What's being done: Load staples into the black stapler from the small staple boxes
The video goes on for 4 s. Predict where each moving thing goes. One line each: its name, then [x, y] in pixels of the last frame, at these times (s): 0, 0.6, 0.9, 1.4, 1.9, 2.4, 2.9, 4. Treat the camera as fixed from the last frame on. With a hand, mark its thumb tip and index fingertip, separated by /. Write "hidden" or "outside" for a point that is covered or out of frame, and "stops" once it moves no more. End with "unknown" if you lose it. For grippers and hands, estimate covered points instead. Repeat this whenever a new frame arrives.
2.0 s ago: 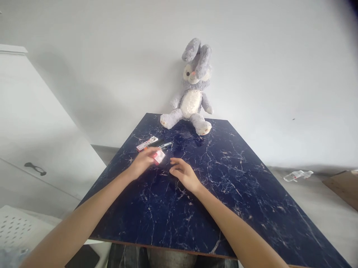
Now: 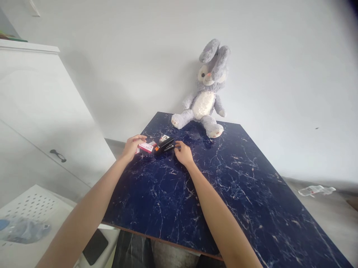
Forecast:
red and white staple box: [145, 147] hidden hidden hidden [146, 157] stops
red and white staple box: hidden [160, 159] [161, 159] [158, 156] [155, 153] stops
left hand: [144, 141]/[146, 139] [161, 146]/[166, 145] [167, 162]/[169, 157] [164, 155]/[169, 155] [199, 158]/[196, 159] [200, 157]/[199, 157] stops
right hand: [177, 149]/[174, 142] [177, 149]/[174, 143] [177, 149]/[174, 143] [177, 148]/[174, 143] [203, 161]/[201, 162] [205, 160]/[202, 159] stops

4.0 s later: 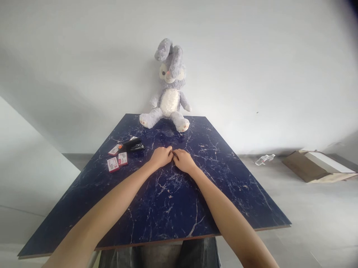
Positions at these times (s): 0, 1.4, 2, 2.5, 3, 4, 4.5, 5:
black stapler with orange button: [131, 145] [157, 154] [167, 160] [163, 159] [159, 160] [156, 156] stops
red and white staple box: [113, 165] [128, 178] [132, 186] stops
red and white staple box: [123, 159] [140, 175] [149, 179] [156, 179] [156, 179] [160, 166] [154, 161] [156, 162]
red and white staple box: [115, 150] hidden [147, 163] [141, 162] [133, 160] stops
small white box with black picture: [134, 138] hidden [161, 155] [161, 152] stops
left hand: [171, 153]/[171, 153] [155, 148]/[159, 147] [148, 182]/[152, 154] [150, 161]/[154, 158] [146, 157]/[150, 154] [153, 164]/[160, 160] [147, 159]/[150, 157] [148, 158]/[152, 158]
right hand: [176, 156]/[172, 154] [174, 156]/[170, 151] [169, 164]/[174, 158] [172, 164]/[171, 157] [185, 159]/[180, 155] [161, 172]/[160, 163] [165, 164]/[166, 157] [167, 166]/[167, 164]

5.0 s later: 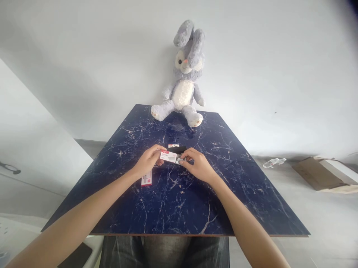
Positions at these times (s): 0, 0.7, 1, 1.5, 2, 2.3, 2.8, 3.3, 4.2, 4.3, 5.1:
red and white staple box: [169, 156] [169, 156] [169, 156] [163, 149] [167, 152] [172, 154] [175, 163] [172, 169] stops
strip of metal staples: hidden [183, 156] [184, 154] [196, 145] [191, 150] [189, 152] [185, 156] [197, 150] [193, 151] [189, 152] hidden
left hand: [162, 151]/[166, 151] [163, 151]/[166, 151] [163, 152]/[166, 151] [160, 148]/[161, 146] [161, 149]/[164, 147] [164, 152]/[169, 147] [169, 161]/[173, 157] [164, 155]/[167, 155] [163, 156]/[167, 148] stops
right hand: [182, 161]/[182, 159] [184, 155]/[183, 155] [186, 155]/[185, 154] [197, 145]/[197, 145] [187, 151]/[187, 156] [185, 153]/[185, 158] [185, 156]/[187, 158] [198, 151]/[196, 148] [193, 150]/[192, 147] [191, 152]/[190, 148] [192, 153]/[190, 149]

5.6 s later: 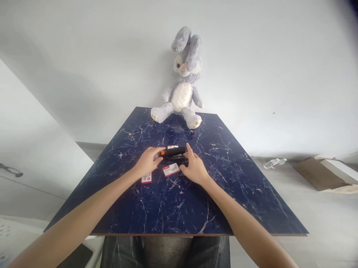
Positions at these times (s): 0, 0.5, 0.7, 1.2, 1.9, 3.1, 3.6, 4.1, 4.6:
black stapler with orange button: [174, 154] [173, 152] [173, 152] [173, 153] [176, 161] [180, 159] stops
red and white staple box: [147, 178] [147, 178] [147, 178] [147, 178] [147, 178] [166, 165] [160, 145] [170, 166] [170, 163]
red and white staple box: [171, 170] [171, 170] [171, 170] [171, 170] [180, 176] [190, 170] [183, 153] [170, 171] [170, 168]
red and white staple box: [155, 155] [155, 155] [155, 155] [155, 155] [163, 166] [173, 172] [173, 172] [173, 172] [170, 173]
left hand: [162, 157]/[165, 148] [162, 157]/[164, 152] [151, 147]/[155, 144] [161, 160]/[165, 152] [163, 168]/[173, 162] [167, 174]/[170, 153] [164, 153]/[155, 135] [172, 180]/[173, 155] [172, 174]/[170, 147]
right hand: [182, 166]/[186, 144] [181, 161]/[184, 144] [184, 159]/[185, 143] [182, 159]/[185, 146] [181, 163]/[183, 144] [191, 179]/[184, 154] [184, 163]/[183, 154] [185, 157]/[185, 152] [179, 163]/[180, 162]

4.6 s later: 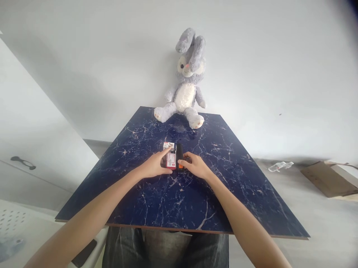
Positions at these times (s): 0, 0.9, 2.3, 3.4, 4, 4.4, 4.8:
black stapler with orange button: [180, 157] [179, 159] [179, 158] [247, 150] stops
red and white staple box: [171, 160] [170, 162] [171, 162] [239, 150] stops
red and white staple box: [171, 166] [170, 168] [170, 168] [236, 154] stops
red and white staple box: [171, 169] [169, 171] [170, 171] [236, 158] stops
small white box with black picture: [168, 146] [168, 146] [172, 151] [235, 143] [231, 145] stops
left hand: [173, 172]/[172, 145] [171, 174]/[174, 150] [170, 150]/[175, 150] [238, 164]/[235, 140] [184, 143]/[181, 146] stops
right hand: [180, 161]/[181, 160] [179, 162]/[181, 162] [179, 163]/[181, 162] [253, 149]/[246, 151] [186, 141]/[186, 143] stops

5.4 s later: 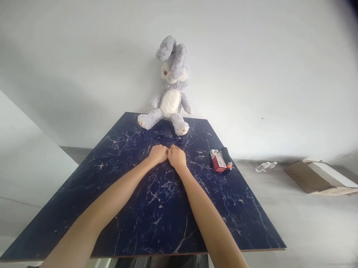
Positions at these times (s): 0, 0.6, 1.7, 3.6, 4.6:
black stapler with orange button: [227, 159] [227, 159] [227, 159] [226, 160] [153, 155]
red and white staple box: [220, 162] [220, 162] [220, 162] [220, 162] [144, 158]
red and white staple box: [218, 165] [218, 165] [218, 165] [218, 165] [144, 164]
red and white staple box: [218, 169] [218, 169] [218, 169] [218, 169] [144, 168]
small white box with black picture: [214, 153] [214, 153] [214, 153] [214, 153] [145, 149]
left hand: [169, 151]/[167, 154] [169, 151]/[168, 155] [170, 150]/[167, 154] [146, 163]/[151, 161] [133, 150]/[134, 143]
right hand: [171, 149]/[172, 151] [172, 149]/[172, 151] [172, 149]/[172, 151] [228, 164]/[230, 161] [150, 153]/[154, 155]

